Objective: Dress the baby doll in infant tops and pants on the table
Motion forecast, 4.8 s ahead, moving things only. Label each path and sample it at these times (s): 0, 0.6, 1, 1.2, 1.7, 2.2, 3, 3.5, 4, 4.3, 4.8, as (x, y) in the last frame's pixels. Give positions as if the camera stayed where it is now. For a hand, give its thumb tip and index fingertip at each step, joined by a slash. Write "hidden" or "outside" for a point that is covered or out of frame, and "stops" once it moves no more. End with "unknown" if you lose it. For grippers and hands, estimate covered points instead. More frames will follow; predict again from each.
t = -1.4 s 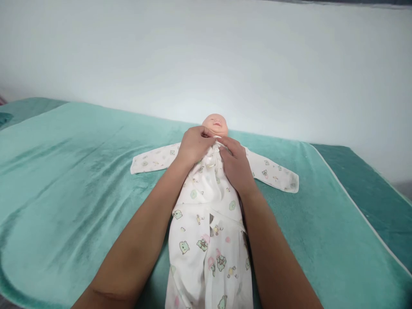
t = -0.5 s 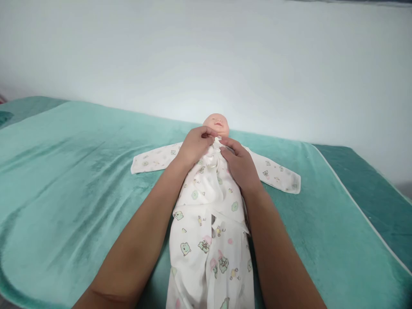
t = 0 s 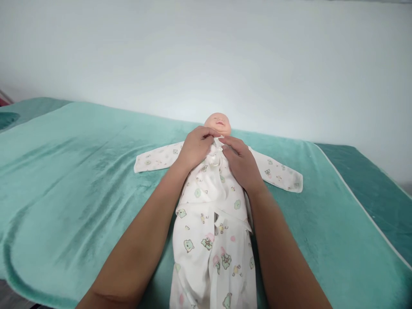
left hand: (211, 137)/(221, 136) (217, 163)/(215, 166) (218, 170)/(213, 172) (223, 172)/(218, 173) (225, 170)/(223, 168) (223, 169)/(221, 168) (222, 176)/(218, 170) (219, 176)/(218, 168) (216, 185)/(218, 178) (218, 174)/(216, 175) (217, 173)/(214, 176)
right hand: (225, 147)/(219, 140) (222, 186)/(226, 182) (222, 177)/(228, 185) (227, 169)/(239, 182) (224, 165)/(233, 185) (225, 163)/(228, 184) (216, 181)/(223, 173) (216, 181)/(223, 173) (222, 169)/(225, 170) (223, 168)/(225, 171) (224, 174)/(227, 176)

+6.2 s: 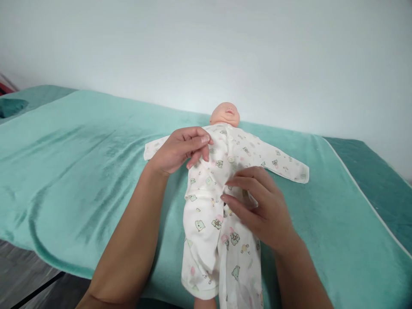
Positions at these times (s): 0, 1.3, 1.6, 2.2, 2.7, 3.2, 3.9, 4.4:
left hand: (212, 138)/(210, 146) (192, 118)/(193, 124) (209, 126)/(211, 136) (213, 128)/(214, 138) (226, 141)/(235, 142) (229, 144)/(224, 152) (226, 137)/(234, 126) (225, 135)/(233, 128)
right hand: (224, 194)/(226, 190) (215, 188)/(217, 192) (218, 193)/(219, 196) (225, 194)/(219, 200) (222, 185)/(222, 193) (235, 182)/(234, 194) (225, 177)/(228, 151) (226, 136)/(223, 127)

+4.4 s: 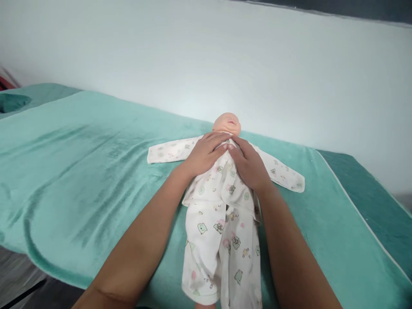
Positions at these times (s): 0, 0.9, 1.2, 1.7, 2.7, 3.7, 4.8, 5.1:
baby doll: (223, 186) (223, 186) (223, 186) (223, 186) (223, 186) (223, 186) (228, 177) (230, 177)
white printed infant top: (224, 170) (225, 170) (225, 170) (225, 170) (225, 170) (225, 167) (231, 160) (232, 159)
white printed infant pants: (222, 251) (222, 251) (222, 251) (220, 243) (216, 245) (219, 248) (221, 233) (221, 236)
left hand: (228, 143)/(235, 137) (167, 176)/(164, 162) (177, 225)/(183, 209) (185, 293)/(190, 278) (172, 304)/(176, 286) (195, 169)/(194, 163) (205, 162)/(203, 153) (206, 158)/(205, 154)
right hand: (230, 144)/(226, 136) (275, 191)/(279, 178) (256, 229)/(257, 207) outside/(218, 302) outside unknown

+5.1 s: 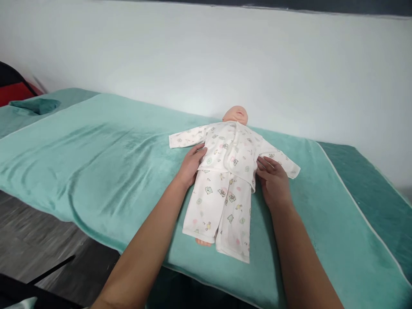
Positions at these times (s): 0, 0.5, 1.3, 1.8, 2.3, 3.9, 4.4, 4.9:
white baby clothes with teal print: (23, 304) hidden hidden hidden hidden hidden hidden outside
left hand: (208, 147)/(207, 145) (210, 152)/(207, 145) (198, 161)/(196, 155) (195, 159)/(194, 156) (196, 157)/(195, 155) unknown
right hand: (256, 170)/(264, 159) (254, 164)/(259, 152) (289, 169)/(304, 164) (294, 162)/(307, 153) (301, 162)/(309, 156) (280, 163)/(286, 157) (281, 169)/(284, 155) outside/(185, 194)

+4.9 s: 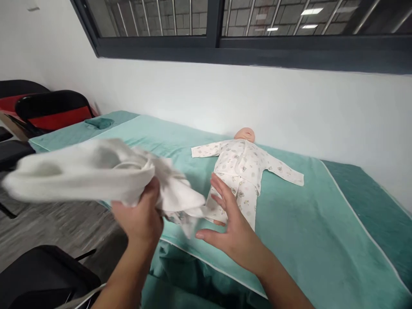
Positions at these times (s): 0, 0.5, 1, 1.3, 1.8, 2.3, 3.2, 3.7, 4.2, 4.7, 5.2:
white baby clothes with teal print: (119, 179) (219, 185) (256, 189) (277, 191) (310, 194) stops
left hand: (157, 176)/(136, 169) (218, 184)/(221, 183) (202, 168)/(207, 170) (234, 152)/(236, 150) (241, 143)/(247, 140) (242, 143)/(246, 141) (242, 144)/(250, 145) (241, 148)/(247, 148) (242, 148)/(247, 148) (242, 148)/(248, 148) (242, 148)/(249, 150)
right hand: (198, 231)/(215, 177) (233, 195)/(241, 180) unknown

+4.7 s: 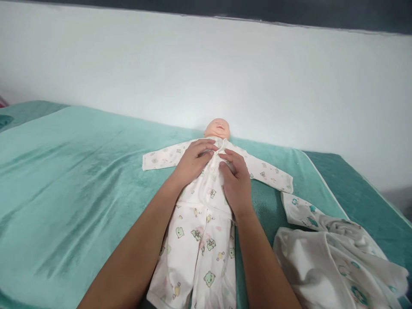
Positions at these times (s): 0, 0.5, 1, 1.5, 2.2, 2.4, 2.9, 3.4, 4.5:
left hand: (212, 152)/(220, 151) (211, 153)/(222, 154) (209, 155)/(217, 160) (210, 153)/(220, 151) (207, 154)/(220, 156) (209, 154)/(219, 155) (216, 156)/(218, 154) (212, 155)/(216, 155) (211, 169)/(210, 169)
right hand: (224, 163)/(218, 156) (227, 163)/(222, 160) (227, 162)/(223, 159) (222, 162)/(216, 156) (221, 164)/(218, 153) (221, 164)/(220, 156) (223, 158)/(224, 157) (220, 155)/(222, 156) (228, 151)/(223, 163)

